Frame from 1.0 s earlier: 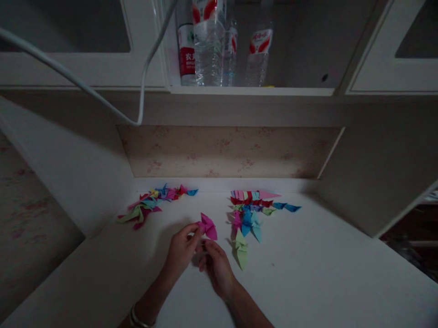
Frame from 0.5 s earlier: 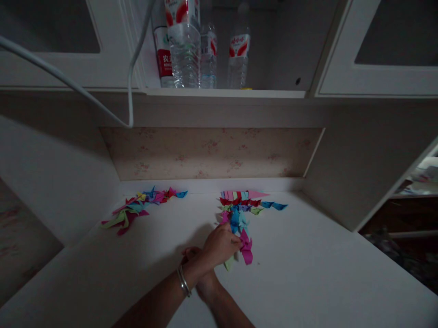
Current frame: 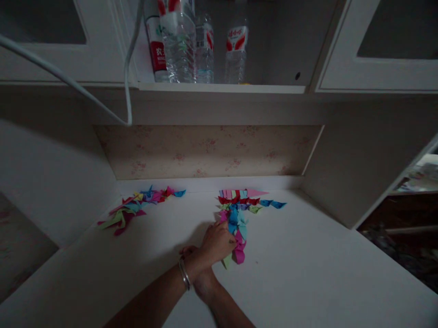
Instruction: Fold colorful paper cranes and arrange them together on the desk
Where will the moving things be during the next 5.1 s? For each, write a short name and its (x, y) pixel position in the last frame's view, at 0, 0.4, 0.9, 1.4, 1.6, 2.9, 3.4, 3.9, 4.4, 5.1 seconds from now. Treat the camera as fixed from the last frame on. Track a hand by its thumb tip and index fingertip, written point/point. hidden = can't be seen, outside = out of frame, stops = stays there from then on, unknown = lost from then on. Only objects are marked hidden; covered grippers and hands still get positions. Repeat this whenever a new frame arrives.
blue paper crane: (179, 193) (179, 193) (179, 193) (179, 193) (179, 193) hidden (176, 200) (171, 241) (174, 252) (175, 244)
left hand: (236, 242)/(236, 247) (233, 243)/(232, 245) (232, 247)/(230, 247) (198, 232)/(201, 236) (173, 240)/(176, 246) (164, 243)/(156, 256) (160, 237)/(156, 249) (159, 239)/(165, 231) (169, 249)/(174, 252) (165, 242)/(170, 244)

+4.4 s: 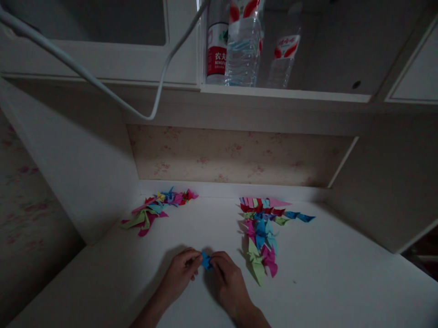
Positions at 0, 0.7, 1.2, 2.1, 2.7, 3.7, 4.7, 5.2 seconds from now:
blue paper crane: (206, 261) (206, 251) (206, 251) (207, 252) (217, 247) (302, 226) (298, 221) (298, 221)
left hand: (204, 257)/(206, 261) (199, 249)/(201, 251) (200, 251)/(201, 253) (201, 252)/(201, 255) (199, 248)/(200, 257) (202, 251)/(202, 259) stops
right hand: (215, 263)/(207, 267) (214, 258)/(209, 258) (216, 256)/(211, 257) (219, 252)/(213, 252) (226, 251)/(223, 259) (312, 230)/(309, 229) (303, 223)/(305, 222) (303, 222)/(303, 224)

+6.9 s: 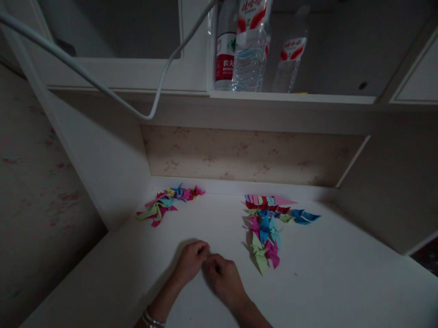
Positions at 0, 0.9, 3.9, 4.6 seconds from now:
light blue paper crane: (165, 202) (165, 202) hidden (218, 241)
left hand: (208, 246)/(211, 253) (209, 245)/(210, 253) (181, 200)/(179, 203) (216, 240)/(220, 238)
right hand: (210, 261)/(205, 266) (214, 265)/(207, 271) (217, 259)/(210, 263) (228, 241)/(223, 237)

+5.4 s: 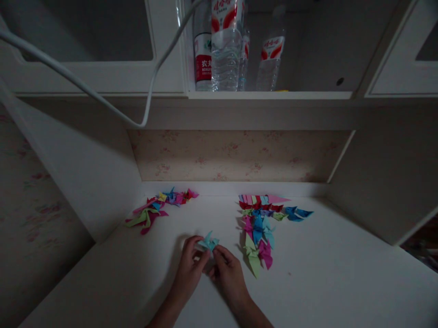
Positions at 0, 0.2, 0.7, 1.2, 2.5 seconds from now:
left hand: (207, 249)/(203, 238) (204, 250)/(200, 237) (204, 249)/(204, 244) (197, 244)/(200, 243) (199, 243)/(201, 243)
right hand: (214, 250)/(209, 248) (212, 254)/(210, 243) (208, 270)/(203, 244) (212, 255)/(212, 244) (221, 246)/(216, 242)

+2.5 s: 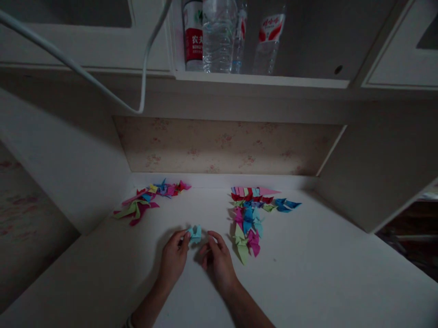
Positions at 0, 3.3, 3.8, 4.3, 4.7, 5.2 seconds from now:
light blue paper crane: (196, 234) (270, 261) (268, 255) (265, 245) stops
left hand: (189, 234)/(191, 234) (270, 265)/(265, 254) (266, 244)/(264, 246) (260, 239)/(258, 238) (192, 234)/(191, 243) (187, 240)/(180, 252)

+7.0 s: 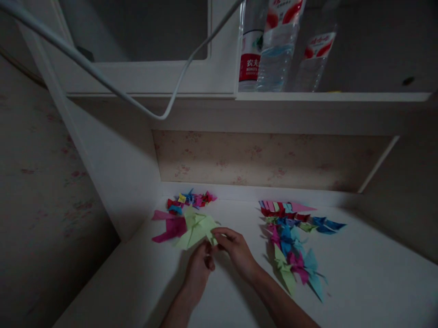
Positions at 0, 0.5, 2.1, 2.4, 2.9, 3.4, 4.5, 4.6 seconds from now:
large light green origami: (197, 228) (227, 261) (233, 279) (232, 277) stops
right hand: (215, 234)/(210, 234) (250, 262)/(244, 251) unknown

